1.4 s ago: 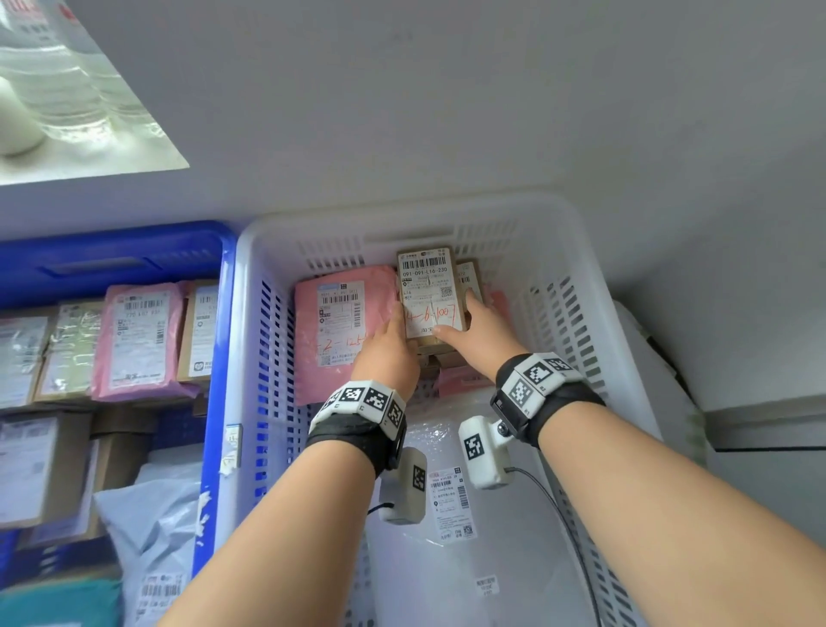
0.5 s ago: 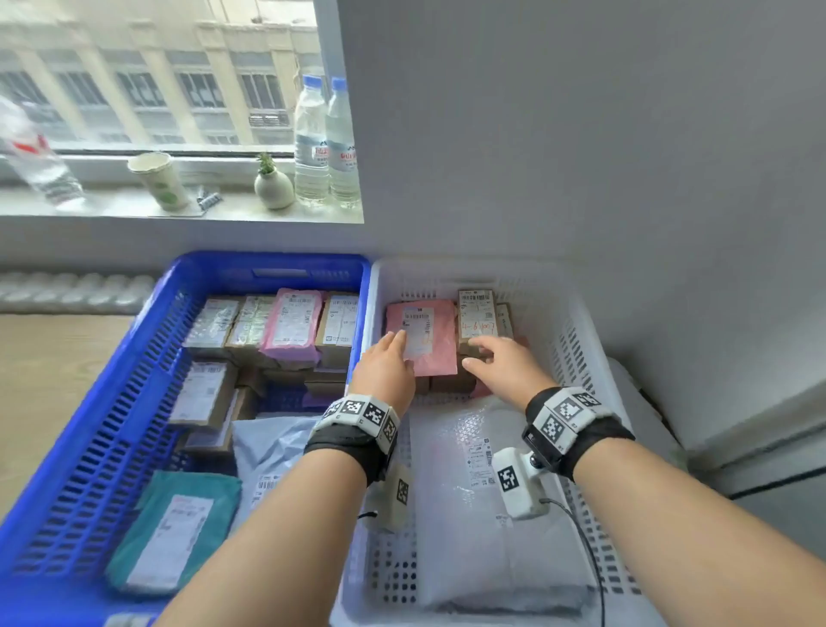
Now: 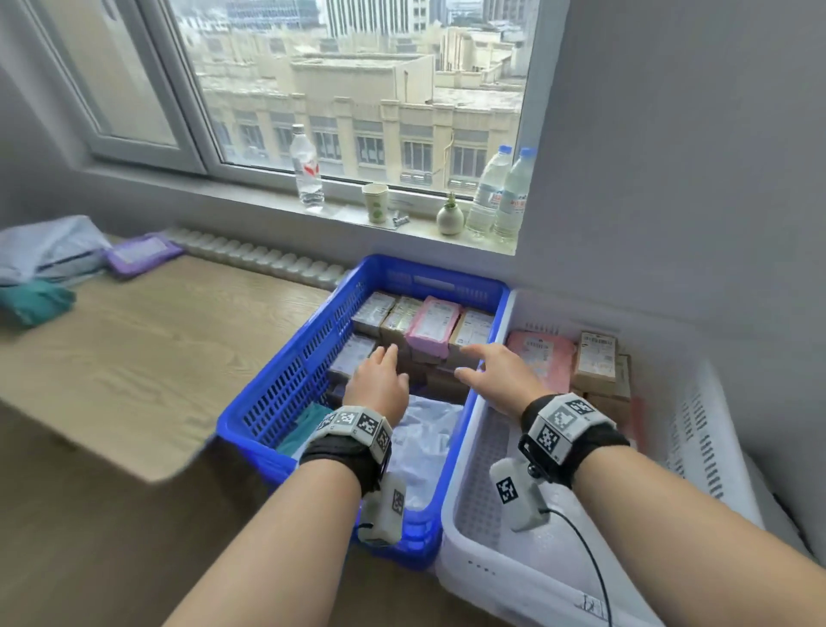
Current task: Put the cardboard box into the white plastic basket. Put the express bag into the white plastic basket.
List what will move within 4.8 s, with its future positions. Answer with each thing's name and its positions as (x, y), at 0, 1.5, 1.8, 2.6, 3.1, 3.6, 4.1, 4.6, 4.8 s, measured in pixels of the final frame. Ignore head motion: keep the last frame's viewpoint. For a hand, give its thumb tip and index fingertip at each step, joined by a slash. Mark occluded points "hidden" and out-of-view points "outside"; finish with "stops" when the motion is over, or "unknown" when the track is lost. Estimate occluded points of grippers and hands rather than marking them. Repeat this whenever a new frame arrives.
gray express bag: (45, 243) (45, 243) (45, 243) (48, 268) (63, 258) (84, 216) (116, 246) (158, 340) (164, 353)
left hand: (403, 371)/(389, 342) outside outside outside outside outside outside (65, 234)/(78, 238) (85, 244)/(102, 243)
right hand: (456, 370)/(460, 349) outside outside (2, 281)/(27, 274) outside/(17, 251) outside outside (101, 258)/(104, 261) (130, 260)/(127, 267)

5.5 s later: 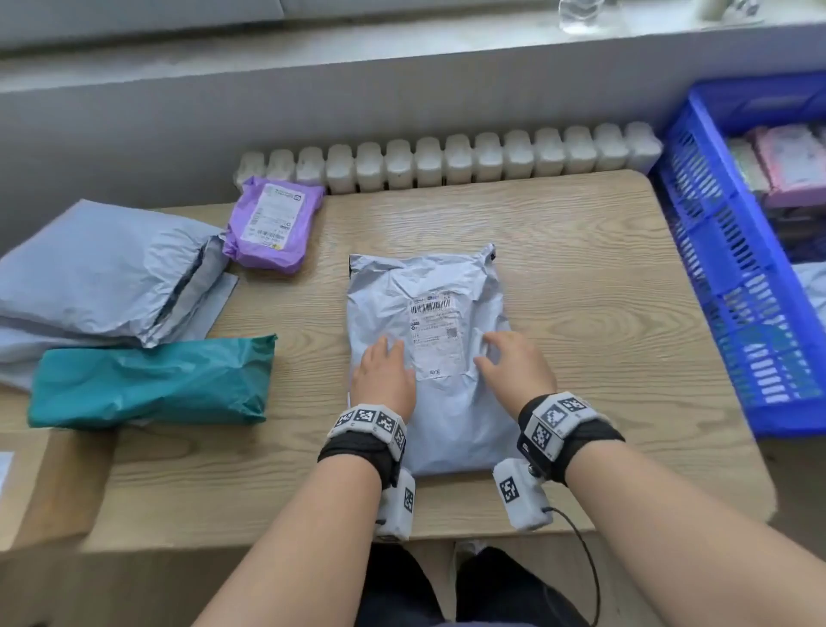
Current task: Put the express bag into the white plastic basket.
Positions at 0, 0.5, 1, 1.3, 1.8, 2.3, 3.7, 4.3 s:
gray express bag: (431, 356) (432, 352) (436, 352) (442, 304) (450, 172) outside (773, 226) outside
left hand: (408, 365)/(398, 337) (408, 357)/(383, 356) (397, 350)/(399, 360) (394, 307)/(393, 315) (345, 144)/(348, 180) outside (663, 152)/(672, 168) outside
right hand: (480, 356)/(486, 335) (476, 343)/(504, 340) (502, 342)/(502, 351) (520, 305)/(512, 312) (586, 137)/(576, 132) outside outside outside

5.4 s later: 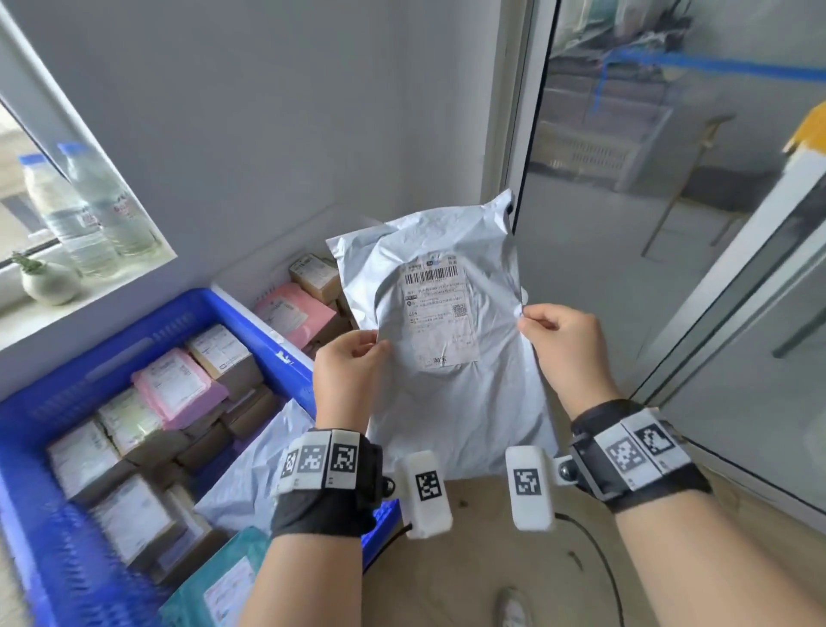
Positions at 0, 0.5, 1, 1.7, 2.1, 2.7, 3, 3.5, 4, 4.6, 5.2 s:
gray express bag: (445, 336) (432, 287) (386, 283) (398, 343) (399, 353) (405, 345) (407, 338) (409, 334) (413, 344) (414, 352) (414, 345)
left hand: (387, 344)/(390, 350) (390, 301)/(385, 296) (357, 304)/(357, 302) (387, 362)/(387, 360) (388, 359)/(374, 390) (392, 357)/(381, 377) (400, 346)/(387, 365) (392, 348)/(367, 316) (424, 359)/(394, 338) (430, 374)/(393, 348) (429, 364)/(397, 342)
right hand: (522, 316)/(517, 312) (479, 261)/(477, 257) (420, 259)/(417, 257) (428, 312)/(423, 317) (431, 316)/(428, 321) (430, 315)/(421, 309) (411, 327)/(399, 302) (432, 351)/(407, 319) (451, 352)/(409, 324) (446, 362)/(409, 331) (445, 337)/(413, 327)

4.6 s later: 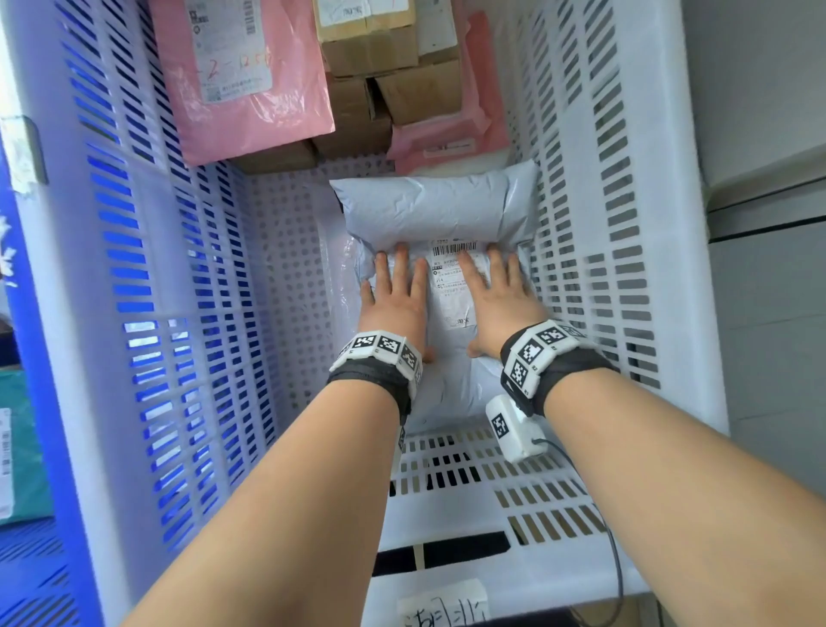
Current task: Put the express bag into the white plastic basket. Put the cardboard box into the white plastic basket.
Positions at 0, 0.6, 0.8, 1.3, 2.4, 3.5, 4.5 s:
gray express bag: (441, 292) (442, 296) (442, 298) (408, 305) (408, 305) hidden hidden
left hand: (427, 352)/(415, 257) (429, 357)/(421, 267) (429, 358)/(416, 267) (403, 323)/(345, 222) outside outside outside
right hand: (470, 352)/(467, 249) (501, 332)/(473, 257) (506, 323)/(479, 257) (467, 312)/(462, 238) outside outside outside

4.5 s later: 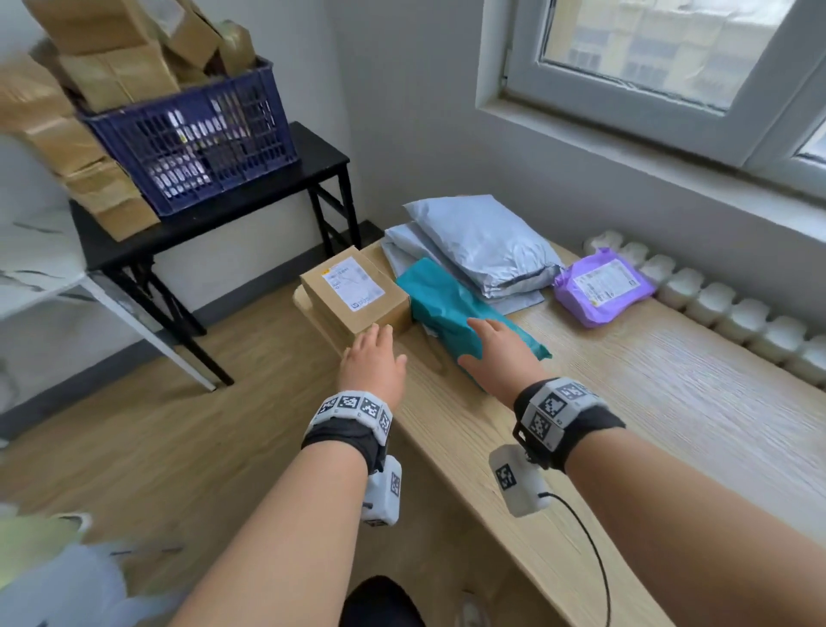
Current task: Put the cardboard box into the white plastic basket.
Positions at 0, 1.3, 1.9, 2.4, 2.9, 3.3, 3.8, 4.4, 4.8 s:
larger cardboard box with yellow-marked label: (356, 295) (369, 310) (529, 445) (619, 491) (620, 486) (672, 474) outside outside outside
left hand: (403, 351)/(386, 320) (329, 283)/(322, 279) (499, 389)/(495, 365) (606, 439)/(613, 394) (611, 468)/(589, 470) (658, 457)/(641, 464) outside outside outside
right hand: (463, 354)/(469, 318) (390, 318)/(416, 306) (557, 484)/(586, 499) (639, 529)/(640, 537) (662, 513)/(662, 527) (718, 504)/(708, 514) outside outside outside

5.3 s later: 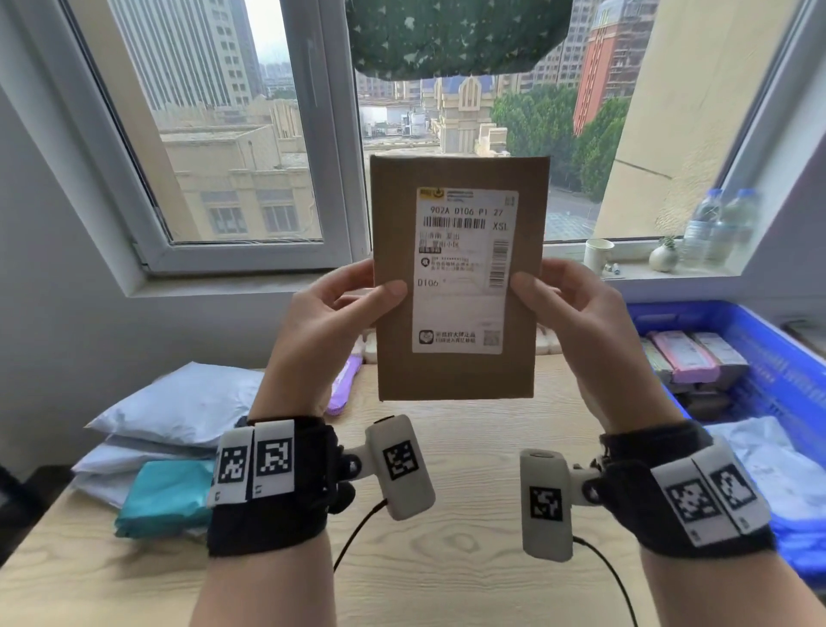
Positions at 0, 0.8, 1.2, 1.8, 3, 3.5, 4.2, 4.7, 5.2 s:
larger cardboard box with yellow-marked label: (458, 277) (471, 266) (519, 323) outside outside outside outside outside outside
left hand: (398, 288)/(396, 260) (398, 277)/(405, 256) (464, 322)/(464, 306) (751, 390)/(769, 398) outside outside outside outside outside
right hand: (519, 280)/(516, 266) (536, 266)/(529, 257) (578, 329)/(572, 318) outside outside outside outside outside outside

